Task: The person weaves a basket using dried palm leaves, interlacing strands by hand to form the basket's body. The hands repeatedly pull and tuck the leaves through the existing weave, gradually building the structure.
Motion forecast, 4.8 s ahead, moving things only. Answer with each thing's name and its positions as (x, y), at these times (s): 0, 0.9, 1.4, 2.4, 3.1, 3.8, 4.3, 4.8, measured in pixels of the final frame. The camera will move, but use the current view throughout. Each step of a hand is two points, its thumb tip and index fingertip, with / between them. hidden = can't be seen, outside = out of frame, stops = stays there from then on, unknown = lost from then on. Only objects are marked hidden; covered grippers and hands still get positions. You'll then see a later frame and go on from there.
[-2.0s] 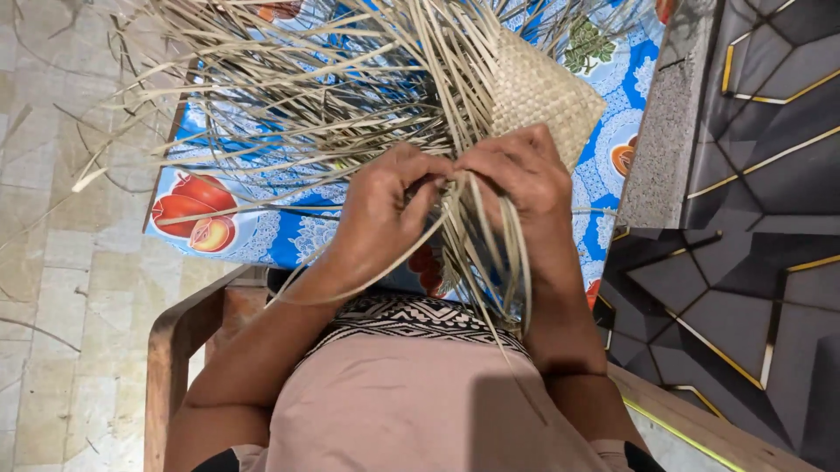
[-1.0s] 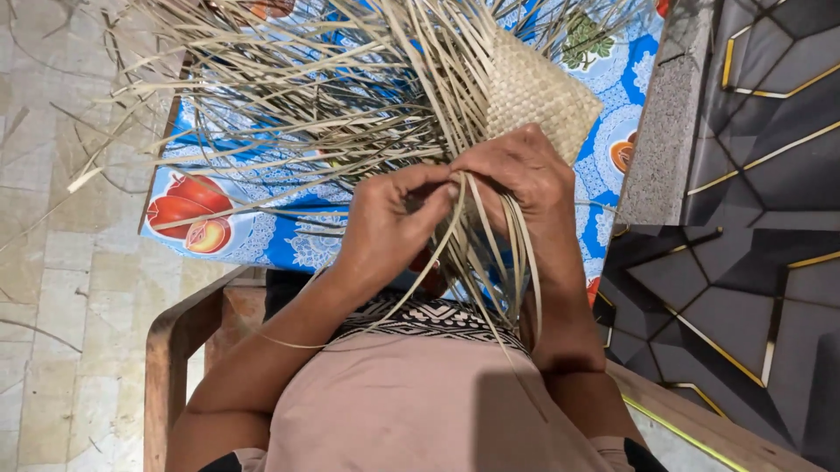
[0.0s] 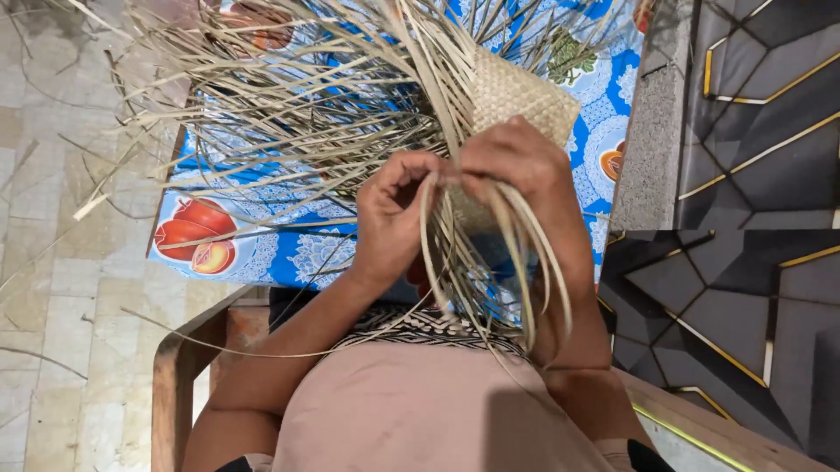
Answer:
partly woven palm-leaf basket: (499, 121) (495, 135) (497, 126) (494, 128) (491, 130) (488, 117) (484, 131) (485, 118)
left hand: (444, 172)/(446, 165) (453, 183)/(451, 180) (457, 185)/(456, 181) (451, 186)/(447, 177) (444, 168)/(444, 172) (447, 175)/(445, 166) (437, 163)/(441, 167) (443, 175)/(447, 178)
right hand: (449, 177)/(445, 169) (453, 144)/(451, 135) (444, 158)/(437, 158) (448, 180)/(441, 179) (451, 191)/(446, 203) (444, 155)/(453, 147) (449, 188)/(446, 196) (436, 155)/(422, 148)

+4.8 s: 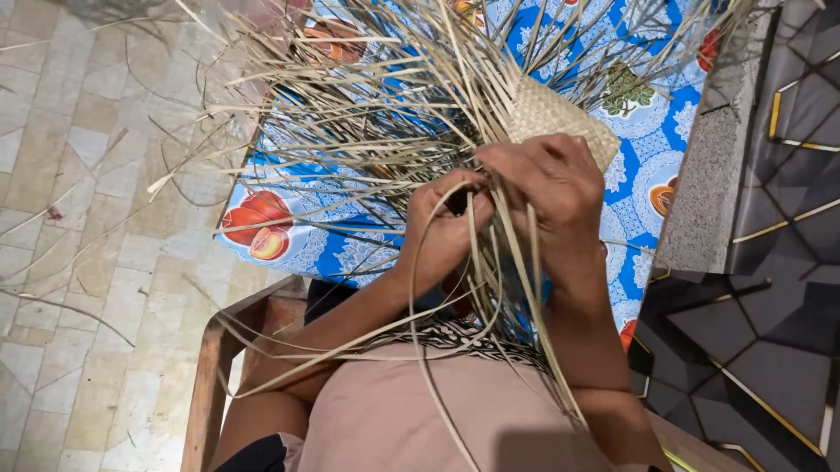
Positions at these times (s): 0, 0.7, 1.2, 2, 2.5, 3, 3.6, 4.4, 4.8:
partly woven palm-leaf basket: (535, 139) (533, 153) (534, 139) (533, 143) (542, 141) (532, 148) (554, 156) (534, 139) (533, 134)
left hand: (491, 188)/(495, 191) (496, 179)/(499, 184) (492, 185)/(492, 188) (498, 165)/(496, 162) (510, 166)/(507, 164) (473, 96)/(464, 102) (315, 51)/(322, 45) (524, 164)/(520, 172) (514, 165)/(499, 165)
right hand: (489, 167)/(476, 160) (507, 194)/(499, 202) (487, 149)/(466, 149) (505, 171)/(506, 169) (485, 243)/(475, 179) (509, 262)/(514, 210) (661, 222)/(755, 220) (534, 157)/(524, 151) (529, 151)/(514, 147)

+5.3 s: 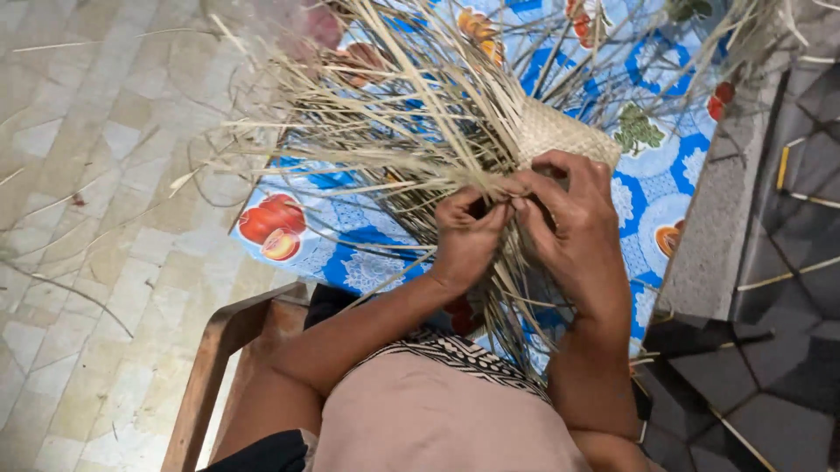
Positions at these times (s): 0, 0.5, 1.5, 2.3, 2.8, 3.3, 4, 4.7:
partly woven palm-leaf basket: (545, 157) (548, 159) (543, 166) (537, 169) (536, 180) (533, 185) (545, 181) (538, 187)
left hand: (520, 195)/(517, 187) (516, 189)/(509, 193) (519, 180)/(511, 187) (502, 206)/(504, 192) (506, 190)/(505, 181) (512, 182)/(507, 193) (477, 263)/(490, 238) (470, 231)/(466, 240)
right hand: (521, 196)/(516, 178) (501, 202)/(504, 200) (512, 183)/(516, 179) (539, 178)/(526, 166) (512, 158)/(501, 150) (510, 115)/(512, 119) (579, 253)/(617, 191) (542, 286)/(590, 207)

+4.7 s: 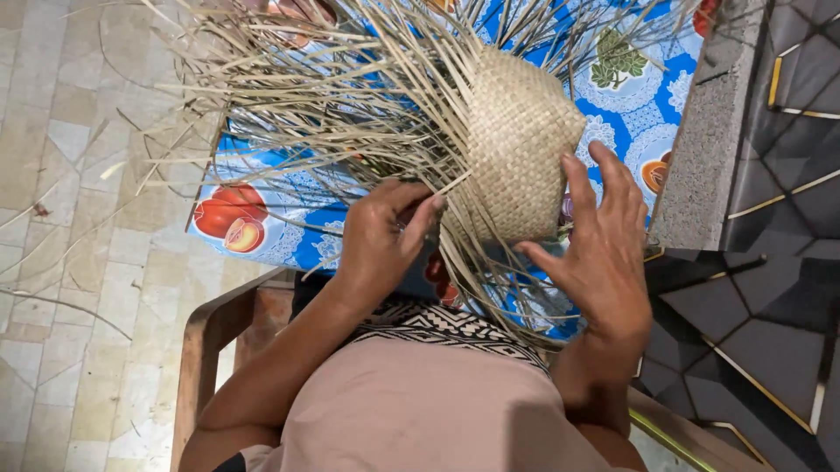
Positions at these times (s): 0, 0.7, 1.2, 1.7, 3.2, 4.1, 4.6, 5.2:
partly woven palm-leaf basket: (507, 142) (504, 128) (501, 127) (503, 127) (500, 121) (497, 115) (499, 123) (499, 113)
left hand: (437, 200)/(434, 210) (445, 193)/(445, 193) (427, 193)/(438, 191) (443, 196)/(448, 181) (436, 169)/(436, 157) (444, 167)/(449, 175) (445, 153)/(447, 155) (455, 174)/(452, 169)
right hand: (522, 247)/(563, 158) (442, 196)/(436, 188) (441, 183)/(431, 184) (436, 178)/(428, 179) (445, 185)/(440, 186) (426, 152)/(427, 146) (440, 189)/(442, 180) (427, 144)/(413, 147)

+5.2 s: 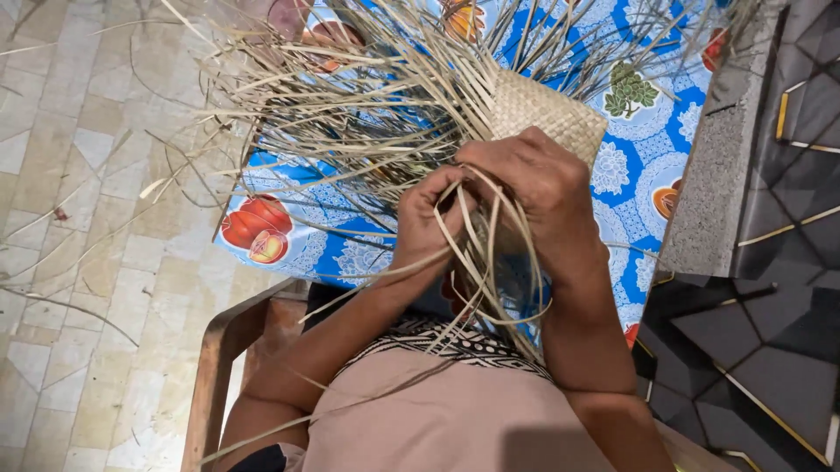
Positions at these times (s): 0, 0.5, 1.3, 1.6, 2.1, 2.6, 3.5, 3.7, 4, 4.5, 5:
partly woven palm-leaf basket: (525, 136) (518, 144) (518, 149) (513, 140) (517, 147) (513, 141) (523, 160) (525, 161) (518, 152) (533, 151) (502, 139)
left hand: (479, 191)/(477, 187) (470, 175)/(467, 179) (475, 181)/(476, 171) (472, 182)/(468, 171) (478, 176)/(484, 183) (477, 201)/(472, 190) (484, 180)/(481, 180) (483, 188)/(478, 175) (484, 177)/(481, 174) (494, 144)/(485, 156) (358, 50)/(350, 60)
right hand: (459, 164)/(446, 165) (476, 200)/(467, 199) (488, 162)/(487, 161) (478, 184)/(474, 175) (488, 190)/(473, 194) (447, 165)/(446, 166) (500, 159)/(475, 160) (477, 157)/(477, 157) (498, 205)/(493, 194) (465, 301)/(452, 232) (519, 242)/(525, 234)

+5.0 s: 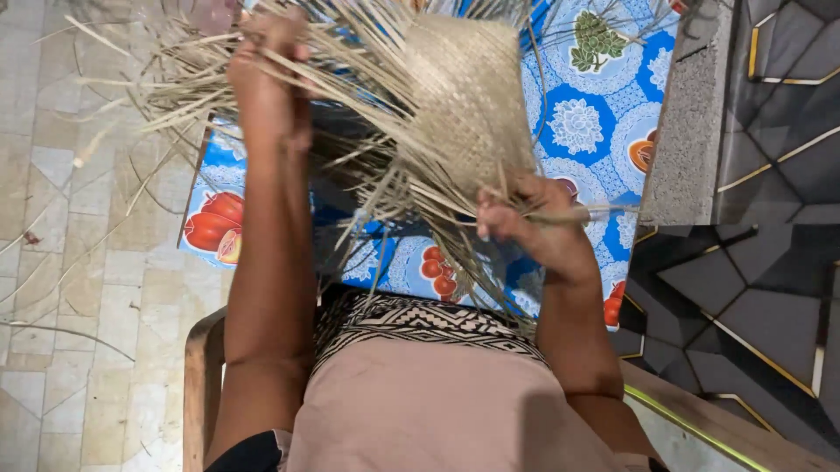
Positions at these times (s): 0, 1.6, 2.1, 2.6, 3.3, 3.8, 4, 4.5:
partly woven palm-leaf basket: (459, 108) (528, 117) (518, 133) (522, 169) (514, 173) (497, 129) (491, 109) (485, 94)
left hand: (299, 27)/(291, 40) (511, 187)/(495, 135) (518, 225)/(486, 167) (498, 228)/(479, 238) (473, 228)/(469, 228) (474, 209)/(480, 184) (459, 172)/(453, 160) (467, 156)/(467, 151)

